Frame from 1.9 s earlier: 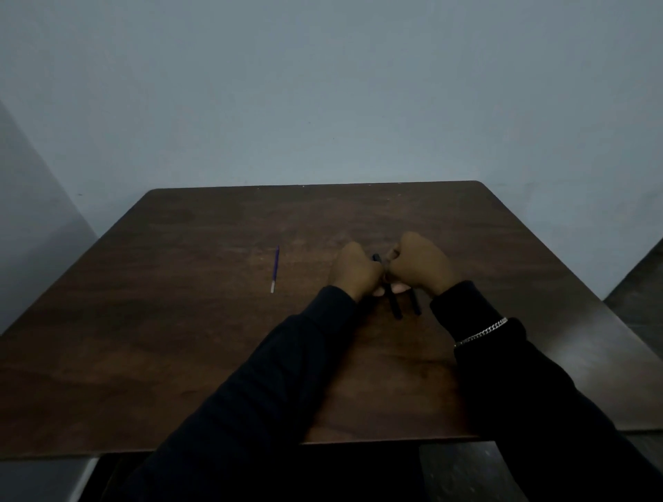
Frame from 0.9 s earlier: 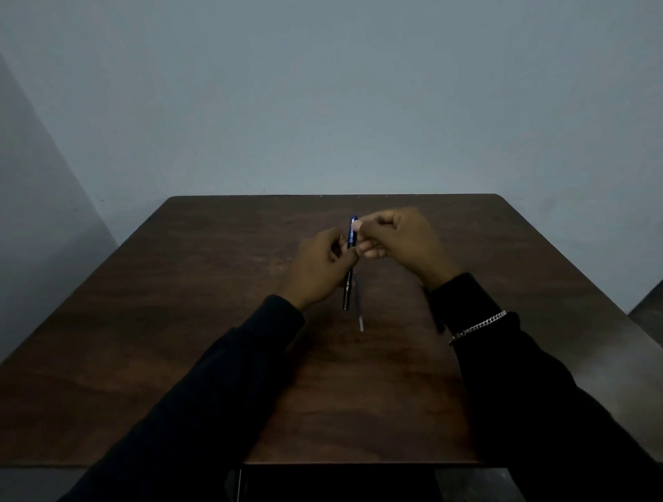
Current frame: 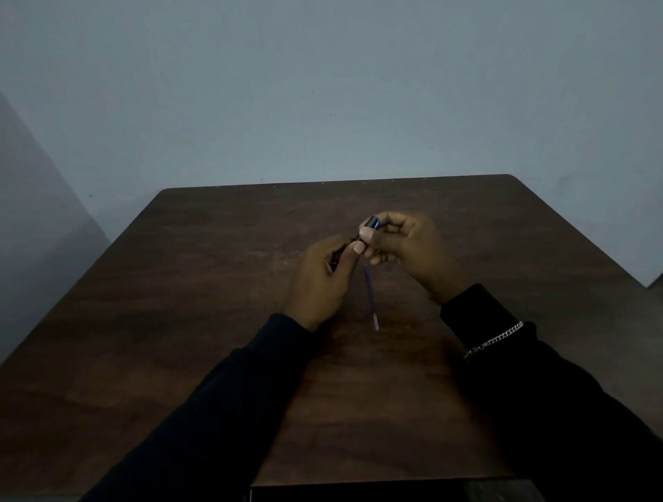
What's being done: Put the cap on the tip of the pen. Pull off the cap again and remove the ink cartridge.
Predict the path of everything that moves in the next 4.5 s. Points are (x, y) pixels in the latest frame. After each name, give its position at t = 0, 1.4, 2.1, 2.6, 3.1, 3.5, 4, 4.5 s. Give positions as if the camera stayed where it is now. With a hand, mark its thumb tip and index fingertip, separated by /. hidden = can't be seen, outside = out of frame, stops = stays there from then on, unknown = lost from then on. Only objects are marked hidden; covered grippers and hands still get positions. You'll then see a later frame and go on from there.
black pen cap: (369, 228) (392, 278) stops
blue and black pen tip section: hidden (352, 233) (365, 252) (368, 253) (367, 254) (372, 251) stops
left hand: (358, 239)/(371, 253) (350, 237)/(357, 257) (363, 255)/(355, 276) (360, 257)/(355, 281) stops
right hand: (364, 231)/(361, 234) (386, 264)/(391, 267) (364, 226)/(386, 259) (370, 234)/(383, 259) (365, 237)/(373, 252) (370, 257)/(363, 241) (369, 253)/(364, 243) (371, 253)/(367, 247)

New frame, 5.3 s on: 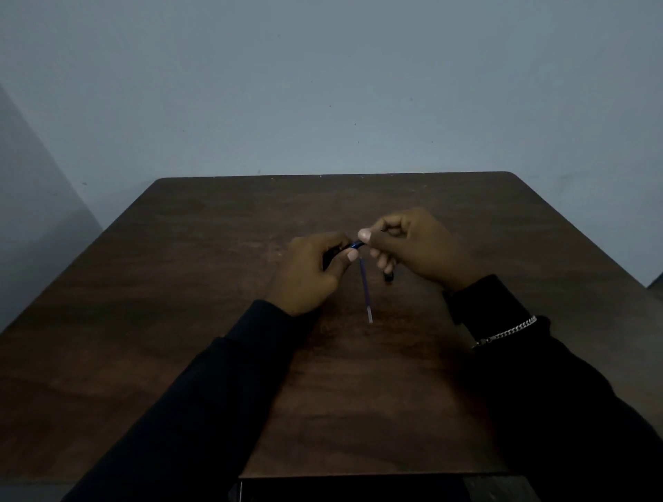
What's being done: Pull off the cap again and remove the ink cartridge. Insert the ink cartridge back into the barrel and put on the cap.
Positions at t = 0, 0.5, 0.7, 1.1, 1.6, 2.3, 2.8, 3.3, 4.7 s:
black pen barrel: (330, 255) (329, 252) (326, 251) (324, 249) (324, 248) (325, 248) (324, 248) (327, 247) (269, 215)
blue and black pen tip section: (362, 242) (376, 226) (375, 222) (415, 209) (405, 258) (405, 270) stops
blue ink cartridge: hidden (357, 240) (353, 236) (354, 230) (354, 230) (354, 230) (353, 229) (357, 227) (315, 272)
left hand: (351, 248)/(349, 260) (350, 243)/(353, 254) (346, 238)/(349, 255) (341, 236)/(341, 254) (341, 237)/(339, 255) (342, 237)/(341, 256) (344, 236)/(343, 254) (349, 236)/(347, 255) (260, 211)/(283, 220)
right hand: (362, 232)/(366, 245) (372, 229)/(369, 227) (374, 223)/(372, 219) (411, 205)/(414, 193) (396, 262)/(406, 260) (405, 257)/(413, 266) (384, 210)/(385, 223) (366, 217)/(365, 221) (307, 250)/(317, 240)

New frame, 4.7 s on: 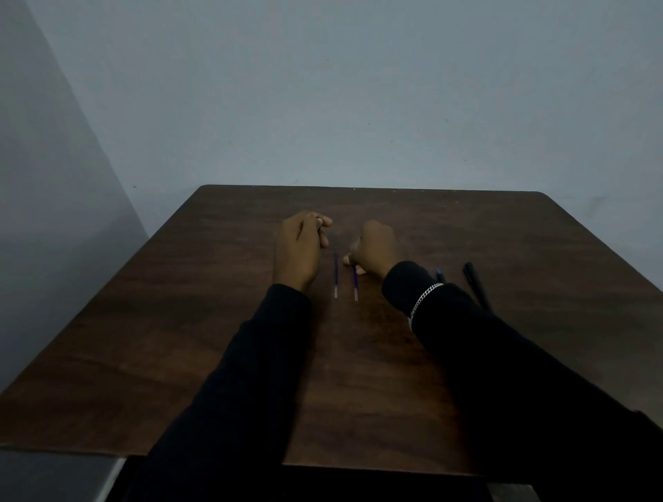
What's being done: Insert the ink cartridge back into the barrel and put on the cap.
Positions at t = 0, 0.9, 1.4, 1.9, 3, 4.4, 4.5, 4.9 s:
black pen barrel: (317, 224) (348, 237) (356, 240) (358, 241) (365, 248) stops
blue and black pen tip section: (439, 276) (439, 276) (439, 276) (439, 276) (439, 276) (443, 282) (443, 282) (437, 224)
blue ink cartridge: (407, 300) (407, 300) (406, 309) (409, 235) (396, 225) (396, 232) stops
left hand: (309, 220)/(329, 229) (339, 234)/(357, 245) (353, 239)/(364, 254) (363, 238)/(373, 252) (376, 243)/(384, 251) (378, 245)/(386, 253) stops
right hand: (346, 259)/(357, 249) (398, 256)/(409, 252) (394, 280)/(394, 274) (407, 222)/(411, 240) (396, 226)/(392, 213) (445, 273)/(452, 268) (444, 274)/(451, 268) (439, 219)/(435, 225)

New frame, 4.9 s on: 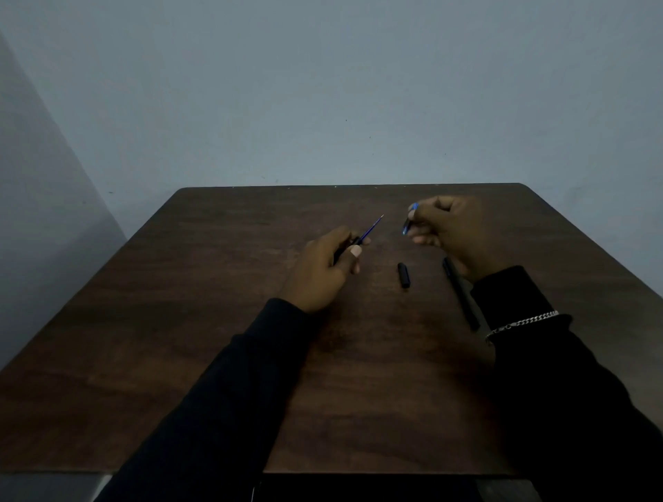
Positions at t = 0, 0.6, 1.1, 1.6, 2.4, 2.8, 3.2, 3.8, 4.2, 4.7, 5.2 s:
blue and black pen tip section: (410, 218) (399, 206) (393, 217) (377, 236) (378, 238) stops
left hand: (355, 245)/(360, 252) (356, 245)/(365, 244) (358, 251)/(364, 256) (356, 251)/(361, 266) stops
right hand: (413, 213)/(409, 219) (404, 201)/(401, 202) (397, 214)/(394, 210) (381, 234)/(376, 227) (377, 244)/(373, 233) (366, 244)/(368, 228) (370, 238)/(369, 243) (369, 239)/(368, 243) (373, 249)/(369, 240) (370, 252)/(370, 238) (373, 245)/(380, 247)

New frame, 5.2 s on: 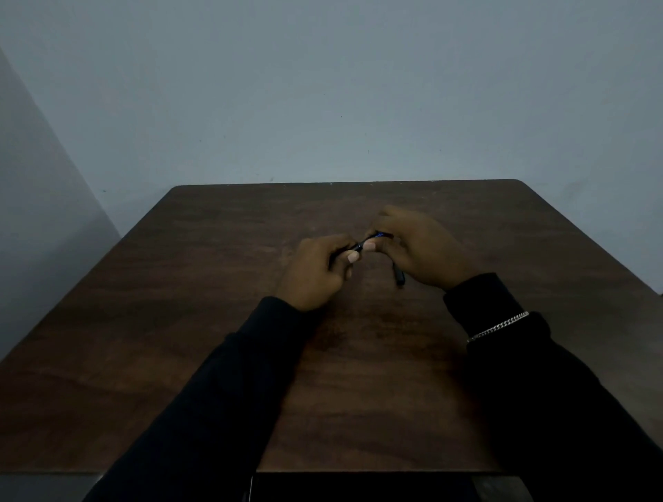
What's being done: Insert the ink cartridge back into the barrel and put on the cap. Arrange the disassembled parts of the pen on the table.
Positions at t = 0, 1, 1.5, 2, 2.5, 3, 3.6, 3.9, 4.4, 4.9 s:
black pen barrel: (338, 254) (330, 242) (335, 244) (338, 244) (336, 247) (373, 270) (444, 300) (449, 304) (448, 295) (448, 295)
black pen cap: (399, 275) (396, 264) (402, 198) (390, 203) (363, 225) (387, 224) (422, 253) (427, 264) (431, 270) (430, 264)
blue and black pen tip section: (372, 239) (354, 224) (360, 226) (362, 228) hidden hidden hidden hidden hidden hidden
left hand: (349, 249)/(354, 262) (342, 234)/(339, 251) (348, 238)/(346, 253) (351, 239)/(349, 254) (345, 241)/(346, 257) (376, 247)/(367, 269) (430, 284)/(421, 280) (432, 286)/(422, 286) (415, 275)/(409, 277) (315, 257)/(303, 266)
right hand: (367, 242)/(374, 244) (394, 270)/(400, 264) (406, 196)/(411, 189) (394, 201)/(398, 192) (371, 219)/(374, 214) (390, 218)/(391, 212) (419, 258)/(427, 252) (430, 258)/(432, 253) (421, 255)/(437, 247) (326, 259)/(337, 258)

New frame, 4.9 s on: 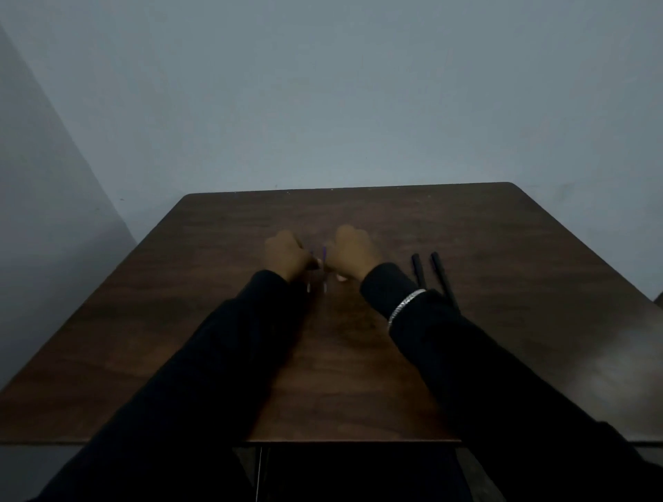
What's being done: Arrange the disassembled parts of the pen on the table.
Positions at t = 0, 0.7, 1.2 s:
blue ink cartridge: (325, 269) (372, 286) (383, 288)
blue ink cartridge: (309, 275) (354, 289) (367, 291)
left hand: (315, 258)/(304, 266) (352, 270)/(344, 284) (365, 273)/(360, 292)
right hand: (324, 259)/(334, 258) (357, 266)/(374, 287) (370, 265)/(387, 284)

